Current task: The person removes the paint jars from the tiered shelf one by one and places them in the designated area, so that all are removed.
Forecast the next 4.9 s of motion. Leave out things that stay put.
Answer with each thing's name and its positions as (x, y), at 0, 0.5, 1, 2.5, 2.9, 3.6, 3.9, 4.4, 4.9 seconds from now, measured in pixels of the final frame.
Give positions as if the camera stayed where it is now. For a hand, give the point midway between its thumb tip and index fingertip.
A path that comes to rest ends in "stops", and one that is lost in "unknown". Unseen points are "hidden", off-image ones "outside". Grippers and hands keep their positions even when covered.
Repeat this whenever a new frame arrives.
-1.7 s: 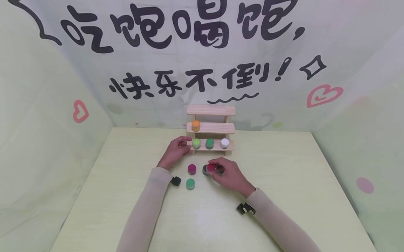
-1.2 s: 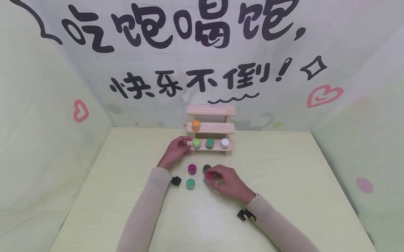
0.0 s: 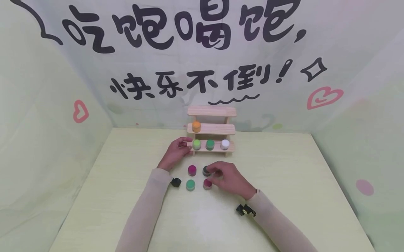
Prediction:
orange paint jar: (196, 127) (196, 127) (196, 127) (198, 127) (201, 130) (210, 141) (214, 147) (217, 159) (219, 170)
right hand: (208, 176) (205, 159) (201, 147) (196, 126) (199, 129) (210, 141) (213, 147) (215, 160) (219, 172)

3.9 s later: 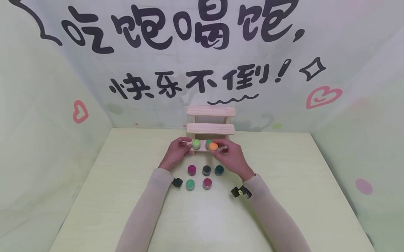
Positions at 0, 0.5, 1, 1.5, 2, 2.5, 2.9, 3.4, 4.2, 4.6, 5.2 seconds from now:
orange paint jar: (213, 147) (216, 159) (218, 169) (221, 179) (221, 184) stops
right hand: (212, 147) (214, 159) (218, 171) (220, 181) (221, 186) (223, 181) (224, 171) (229, 157) (225, 143) (225, 144) (223, 151)

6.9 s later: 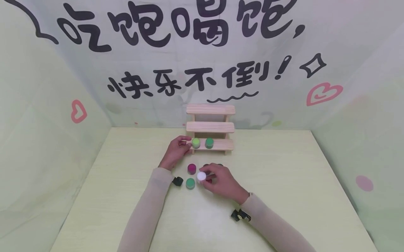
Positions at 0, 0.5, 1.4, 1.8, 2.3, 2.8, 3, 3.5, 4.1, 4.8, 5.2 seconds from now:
white paint jar: (201, 177) (194, 190) (189, 200) stops
right hand: (200, 179) (194, 193) (189, 202) (191, 200) (196, 183) (203, 166) (208, 159) (212, 145) (210, 143) (209, 148) (209, 151)

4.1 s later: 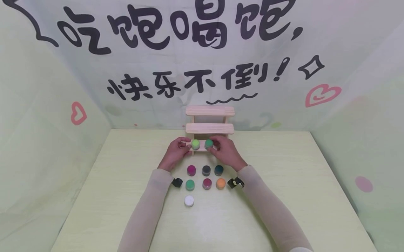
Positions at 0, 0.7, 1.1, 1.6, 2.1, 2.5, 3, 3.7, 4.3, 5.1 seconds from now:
green paint jar: (209, 144) (209, 148) (208, 152) (209, 161) (209, 169) (209, 178) (209, 190) (208, 200) stops
right hand: (209, 144) (209, 149) (208, 153) (208, 162) (209, 171) (210, 180) (209, 193) (209, 203) (207, 193) (205, 172)

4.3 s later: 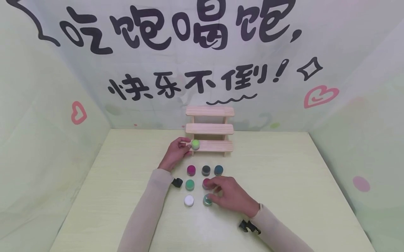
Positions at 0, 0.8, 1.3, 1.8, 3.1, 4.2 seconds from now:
lime green paint jar: (195, 144) (195, 144) (195, 144) (195, 144) (198, 147) (210, 158)
right hand: (207, 193) (205, 171) (200, 156) (198, 148) (197, 149) (210, 159)

